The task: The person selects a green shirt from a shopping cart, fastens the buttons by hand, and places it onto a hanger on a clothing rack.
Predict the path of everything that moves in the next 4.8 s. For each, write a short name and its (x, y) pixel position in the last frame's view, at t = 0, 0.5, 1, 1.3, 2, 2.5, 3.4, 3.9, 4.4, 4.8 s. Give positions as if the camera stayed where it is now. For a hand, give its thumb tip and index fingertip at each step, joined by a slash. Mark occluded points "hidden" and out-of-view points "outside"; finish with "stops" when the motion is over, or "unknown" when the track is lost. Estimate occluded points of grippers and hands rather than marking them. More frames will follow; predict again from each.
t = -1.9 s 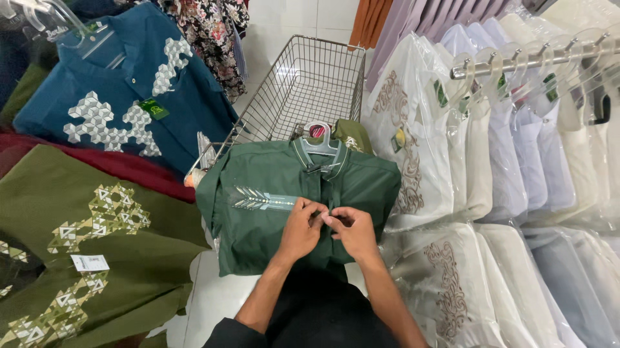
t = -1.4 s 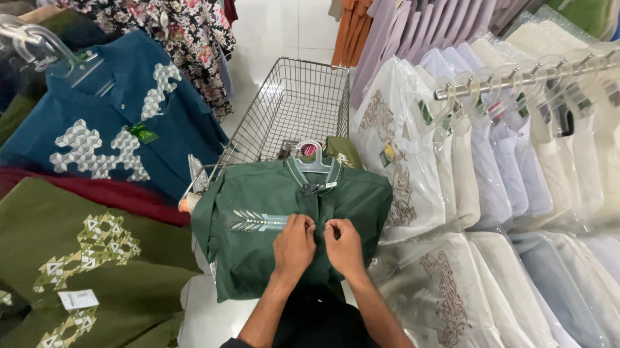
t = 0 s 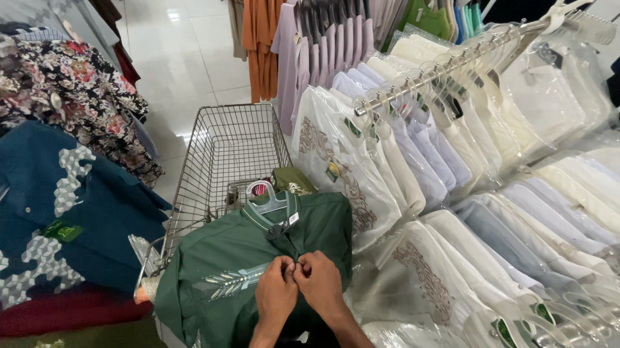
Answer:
dark green shirt on a hanger: (257, 269) (260, 268) (262, 269) (265, 270) (270, 270) (272, 270) (261, 262) (266, 271) stops

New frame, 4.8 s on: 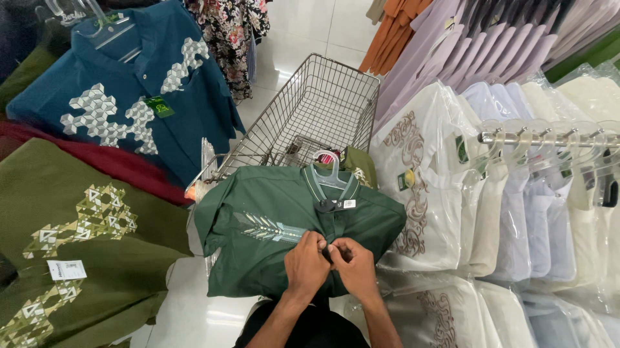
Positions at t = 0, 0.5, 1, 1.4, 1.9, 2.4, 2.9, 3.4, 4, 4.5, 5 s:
left hand: (322, 246)/(321, 249) (319, 250)/(321, 249) (323, 232)/(314, 235) (327, 219)/(329, 216) (328, 223)/(323, 218) (332, 212)/(329, 216) (329, 214)/(328, 217) (326, 214)/(322, 216) (329, 211)/(325, 214) (329, 211)/(328, 214) (335, 211)/(333, 212)
right hand: (331, 247)/(331, 254) (328, 249)/(328, 253) (336, 235)/(344, 238) (337, 223)/(340, 221) (351, 225)/(349, 222) (349, 225)/(346, 220) (332, 216)/(335, 221) (349, 217)/(344, 216) (341, 214)/(337, 219) (339, 217)/(336, 215) (335, 219)/(334, 217)

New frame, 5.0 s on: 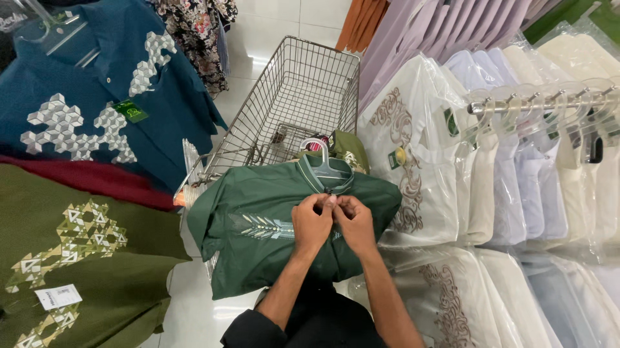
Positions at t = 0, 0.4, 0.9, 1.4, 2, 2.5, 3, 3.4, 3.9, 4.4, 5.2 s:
left hand: (333, 199)/(331, 199) (328, 196)/(330, 199) (328, 196)/(328, 204) (330, 196)/(327, 205) (322, 198)/(326, 202) (323, 195)/(322, 201) (326, 198)/(324, 203) (325, 195)/(323, 202) (320, 197)/(322, 201) (320, 197)/(323, 201) (333, 204)/(327, 202)

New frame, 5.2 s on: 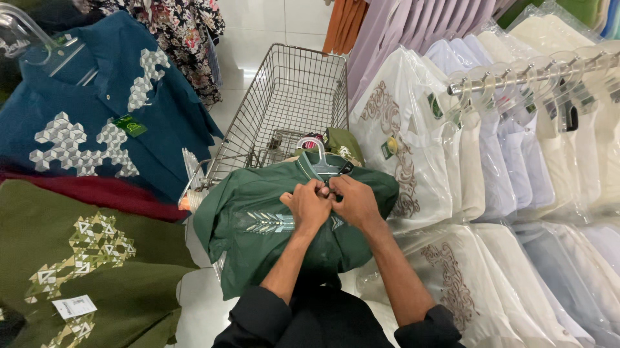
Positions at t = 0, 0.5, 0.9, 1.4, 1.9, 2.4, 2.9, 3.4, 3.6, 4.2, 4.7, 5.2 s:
dark green shirt on a hanger: (293, 222) (292, 223) (290, 224) (290, 225) (292, 226) (295, 232) stops
left hand: (330, 195)/(323, 193) (322, 195)/(313, 199) (319, 258)/(315, 253) (322, 255)/(314, 257) (323, 262)/(320, 263) (318, 270)/(325, 267) (318, 267)/(319, 264) (319, 269)/(318, 269) (321, 271)/(321, 270) (319, 271)/(321, 271) (323, 270)/(323, 270) (324, 271)/(324, 269)
right hand: (330, 197)/(332, 188) (333, 205)/(339, 196) (327, 255)/(335, 252) (334, 258)/(335, 257) (333, 257)/(335, 256) (339, 259)/(342, 251) (327, 270)/(336, 263) (333, 266)/(333, 258) (333, 266)/(333, 258) (334, 267)/(335, 261) (330, 268)/(331, 263) (329, 272)/(329, 265)

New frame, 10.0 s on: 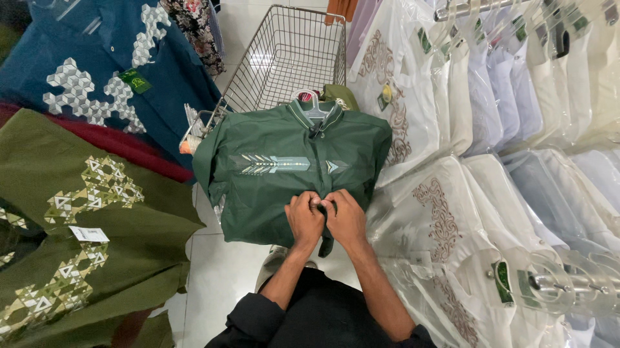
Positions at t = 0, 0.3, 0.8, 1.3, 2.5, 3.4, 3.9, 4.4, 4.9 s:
dark green shirt on a hanger: (291, 171) (291, 172) (290, 171) (289, 172) (292, 169) (289, 164) (282, 224) (216, 301) outside
left hand: (315, 199)/(318, 203) (314, 199)/(316, 203) (315, 199)/(317, 200) (315, 202)/(315, 201) (270, 152)/(258, 140) (252, 145)/(240, 125) (228, 227)/(215, 203) (111, 313)/(106, 295) outside
right hand: (324, 200)/(327, 202) (325, 199)/(327, 201) (321, 202)/(324, 201) (322, 202)/(324, 200) (362, 157)/(373, 150) (353, 118)/(361, 104) (352, 177)/(354, 171) (345, 257)/(357, 247) (348, 300)/(357, 293)

